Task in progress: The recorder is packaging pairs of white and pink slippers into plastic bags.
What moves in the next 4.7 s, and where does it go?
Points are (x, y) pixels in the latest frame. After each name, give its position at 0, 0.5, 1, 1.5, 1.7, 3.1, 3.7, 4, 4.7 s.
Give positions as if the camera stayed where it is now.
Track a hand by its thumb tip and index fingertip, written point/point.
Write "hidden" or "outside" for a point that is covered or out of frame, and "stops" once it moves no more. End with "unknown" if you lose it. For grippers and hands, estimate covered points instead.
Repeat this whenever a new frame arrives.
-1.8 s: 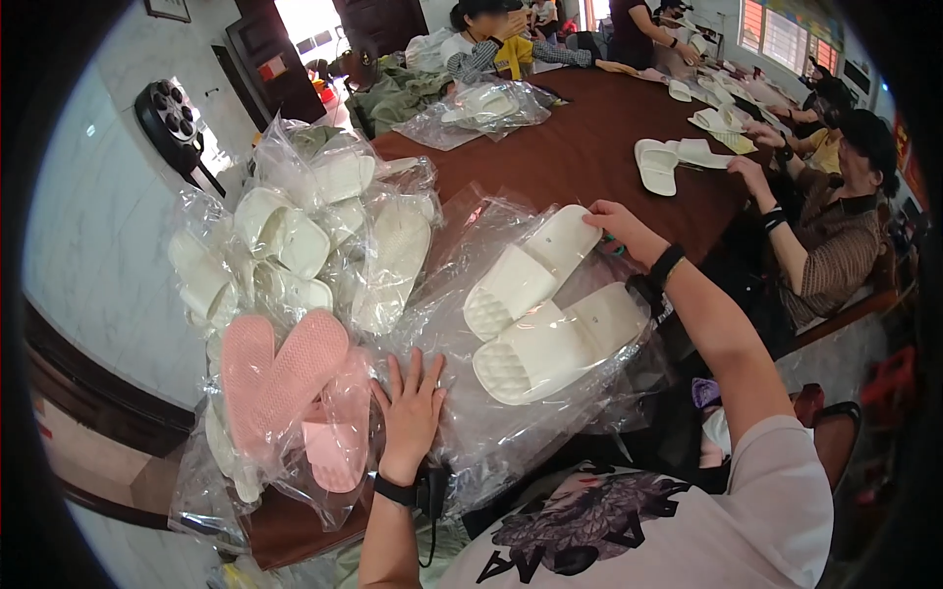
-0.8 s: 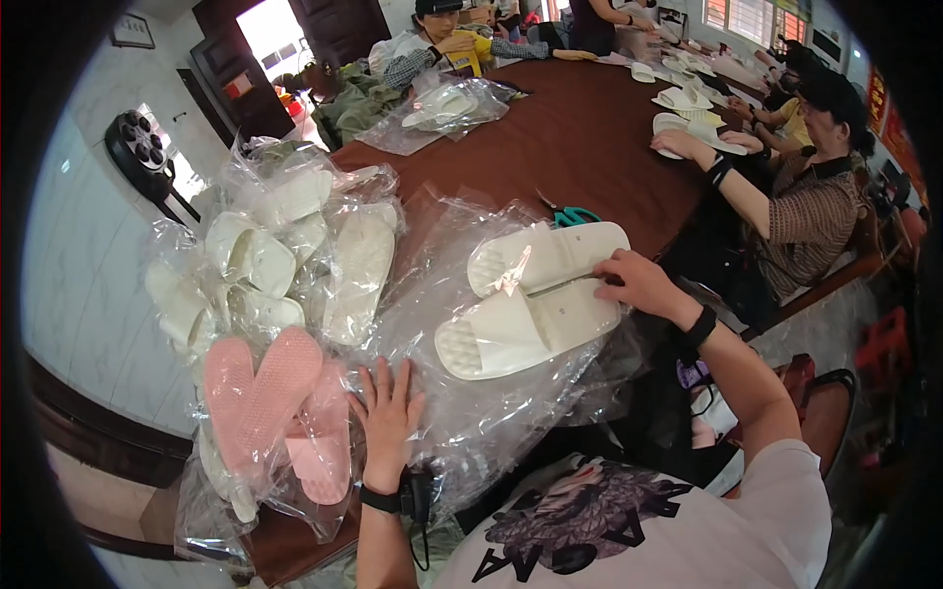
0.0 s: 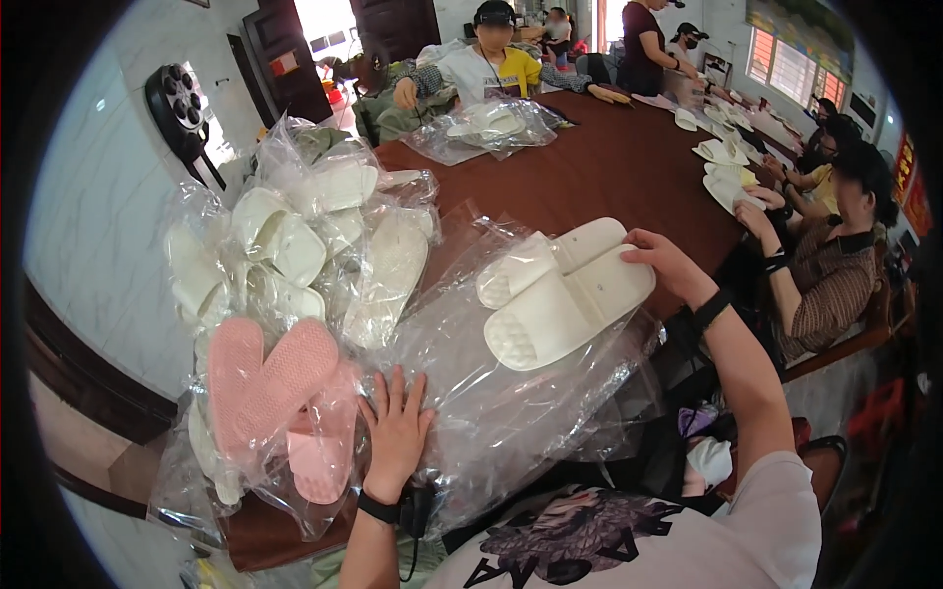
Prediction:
white slipper: (569, 308) (607, 210) (550, 236) (550, 236) (550, 236) hidden hidden hidden hidden
pair of pink slippers: (264, 383) (264, 383) (264, 383) (264, 383) (267, 371) (542, 332) (471, 361) (471, 361) (482, 353)
clear plastic bag: (268, 393) (268, 393) (268, 393) (268, 393) (273, 380) (519, 307) (492, 320) (488, 322) (491, 334)
right hand: (623, 254)/(621, 251) (654, 166)/(648, 161) (609, 234)/(602, 207) (575, 300)/(561, 276) (570, 312)/(559, 289) (559, 316)/(549, 284) (595, 261)/(589, 253) (556, 241)/(545, 236) (551, 296)/(530, 281)

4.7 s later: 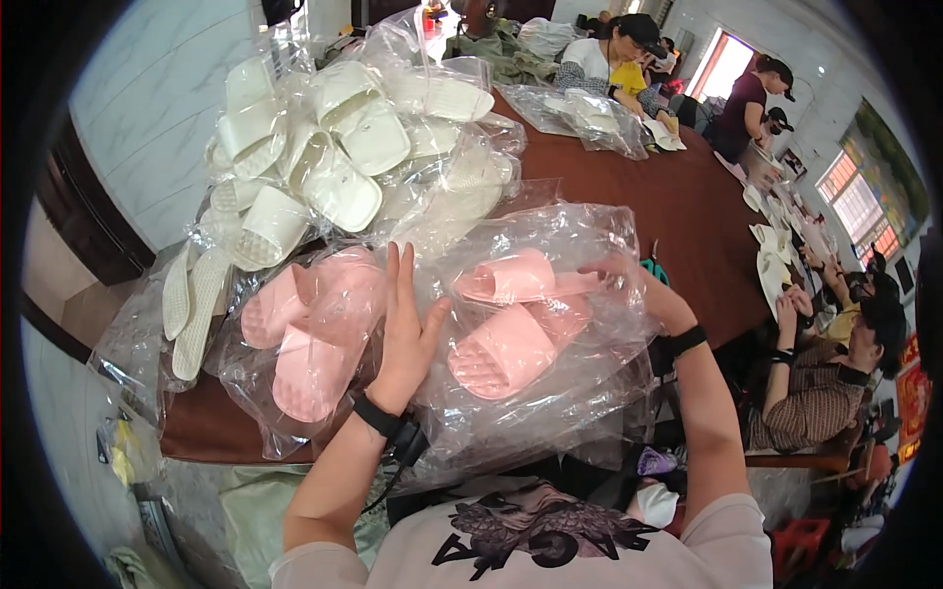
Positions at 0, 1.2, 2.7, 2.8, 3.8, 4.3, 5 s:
pair of pink slippers: (519, 317) (764, 272) stops
pair of pink slippers: (314, 327) (314, 327) (314, 327) (314, 327) (314, 327) (291, 346) (502, 305)
clear plastic bag: (538, 302) (531, 298) (612, 286) (581, 301) (556, 322) (556, 322) hidden
clear plastic bag: (302, 346) (302, 346) (302, 346) (302, 346) (302, 346) (288, 349) (519, 311)
left hand: (444, 299)/(407, 246) (461, 328)/(443, 269) (516, 209)/(486, 165) (518, 231)/(494, 190) (487, 264)/(479, 239) (270, 374)/(261, 357) (473, 361)/(486, 320)
right hand: (601, 292)/(588, 270) (622, 261)/(623, 221) (568, 321)/(562, 288) (568, 321)/(562, 288) (564, 355)/(557, 322) (569, 356)/(562, 322) (565, 356)/(566, 337)

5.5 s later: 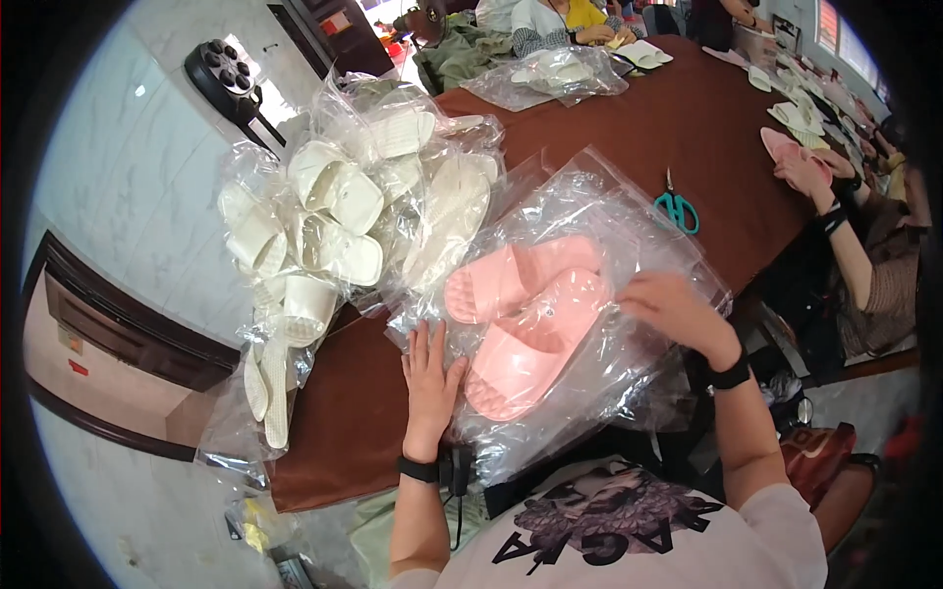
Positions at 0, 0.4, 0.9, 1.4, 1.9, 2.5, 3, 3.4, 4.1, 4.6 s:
pair of pink slippers: (528, 315) (528, 315) (528, 315) (536, 316) (548, 302) (561, 288) (661, 204) (696, 150) (665, 157) (665, 157)
right hand: (626, 310)/(628, 300) (612, 250)/(610, 243) (588, 273)/(590, 272) (600, 277)/(605, 270) (597, 257)/(604, 251) (607, 256)/(594, 233) (717, 186)/(709, 169) (753, 178)/(746, 168) (625, 306)/(614, 274) (617, 308)/(607, 276)

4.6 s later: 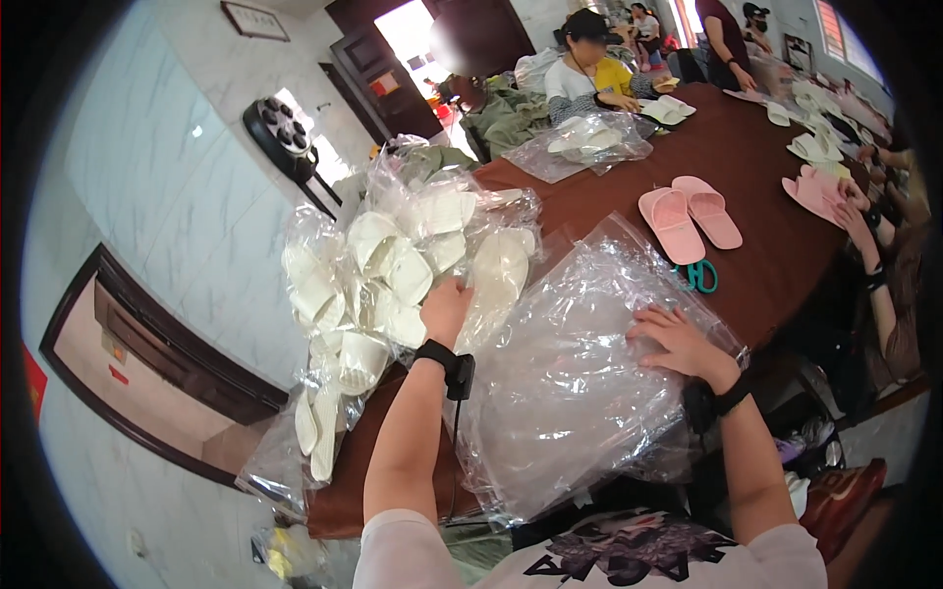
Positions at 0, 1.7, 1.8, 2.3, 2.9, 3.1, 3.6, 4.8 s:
white slipper: (398, 309) (532, 276) (513, 286) (485, 292) (437, 151) (476, 256) (541, 352) (554, 341)
white slipper: (389, 256) (554, 317) (549, 333) (534, 336) (525, 247) (561, 347) (585, 414) (598, 402)
clear plastic bag: (398, 277) (549, 276) (537, 291) (517, 297) (502, 197) (542, 292) (585, 364) (561, 367)
left hand: (470, 290)/(458, 287) (546, 218)/(558, 204) (491, 256)/(486, 239) (440, 323)/(437, 322) (363, 248)/(379, 232) (415, 339)/(431, 327) (473, 393)/(480, 379) (471, 391)/(477, 373)
right hand: (643, 369)/(634, 339) (639, 369)/(630, 338) (639, 368)/(628, 338) (639, 367)/(629, 333) (638, 365)/(628, 335) (638, 360)/(627, 331) (707, 284)/(700, 273) (624, 307)/(625, 310)

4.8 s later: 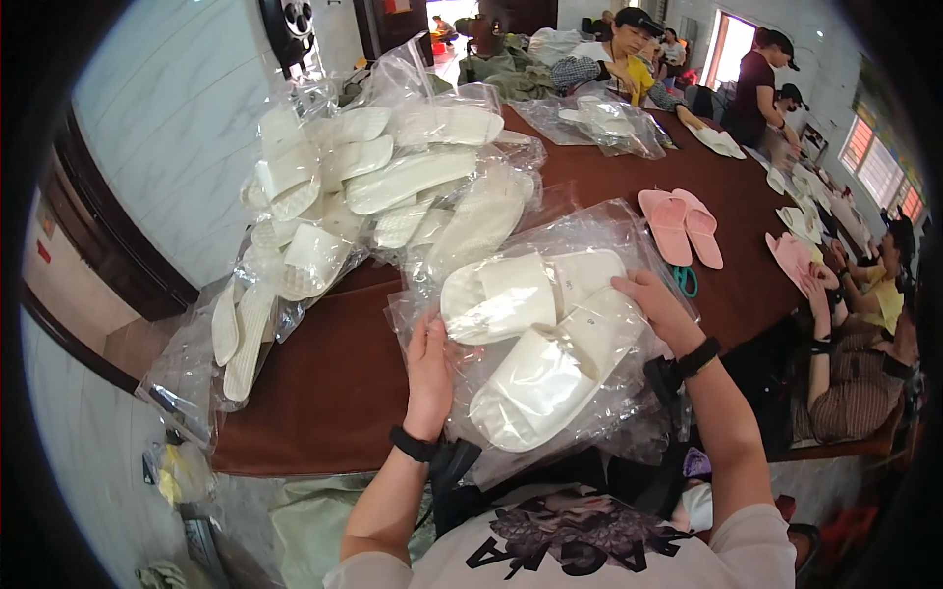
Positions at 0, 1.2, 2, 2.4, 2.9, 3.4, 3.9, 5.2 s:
white slipper: (528, 293) (729, 210) (581, 267) (586, 269) (553, 257) stops
white slipper: (557, 368) (706, 267) (574, 335) (588, 333) (575, 329) stops
clear plastic bag: (548, 321) (529, 346) stops
teal-handled scissors: (682, 277) (682, 277) (682, 277) (682, 277) (674, 257) (646, 243) (576, 261) (652, 276)
right hand: (613, 281)/(608, 285) (779, 258)/(774, 253) (651, 286)/(642, 284) (667, 282)/(656, 288) (672, 270)/(685, 260) (646, 256)/(645, 222) (587, 271)/(575, 251) (661, 283)/(658, 269)

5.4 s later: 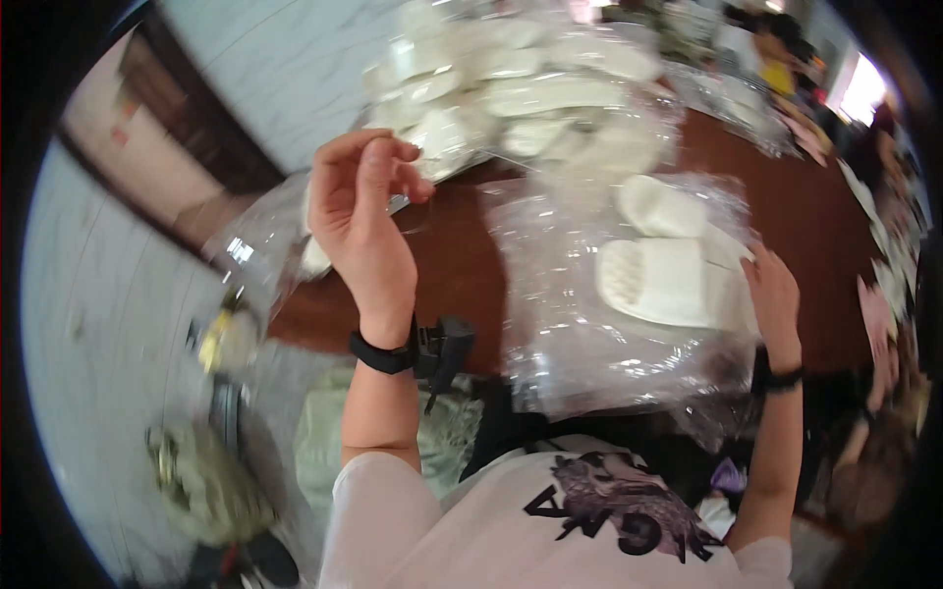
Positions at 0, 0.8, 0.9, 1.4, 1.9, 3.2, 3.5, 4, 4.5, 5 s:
white slipper: (675, 212) (675, 212) (675, 212) (675, 212) (667, 216) (616, 283) (605, 281) (631, 269) (783, 230) (796, 194)
white slipper: (678, 283) (669, 277) (669, 275) (661, 255) (730, 286) (655, 338) (659, 328) (674, 333) (807, 270) (813, 210)
teal-handled scissors: (763, 271) (776, 289) stops
left hand: (375, 147)/(387, 138) (261, 324)/(263, 326) (264, 301)/(265, 298) (213, 280)/(221, 264) (641, 230)/(647, 201) (573, 309)/(576, 278) (565, 304)/(567, 271) (565, 301)/(561, 257) (560, 298)/(561, 262) (566, 301)/(564, 267)
right hand: (749, 260)/(752, 243) (693, 301)/(693, 255) (696, 299)/(697, 252) (702, 261)/(715, 225) (750, 319)/(737, 299) (665, 360)/(655, 349) (691, 344)/(695, 301) (685, 365)/(692, 333) (839, 271)/(826, 271) (673, 350)/(673, 304)

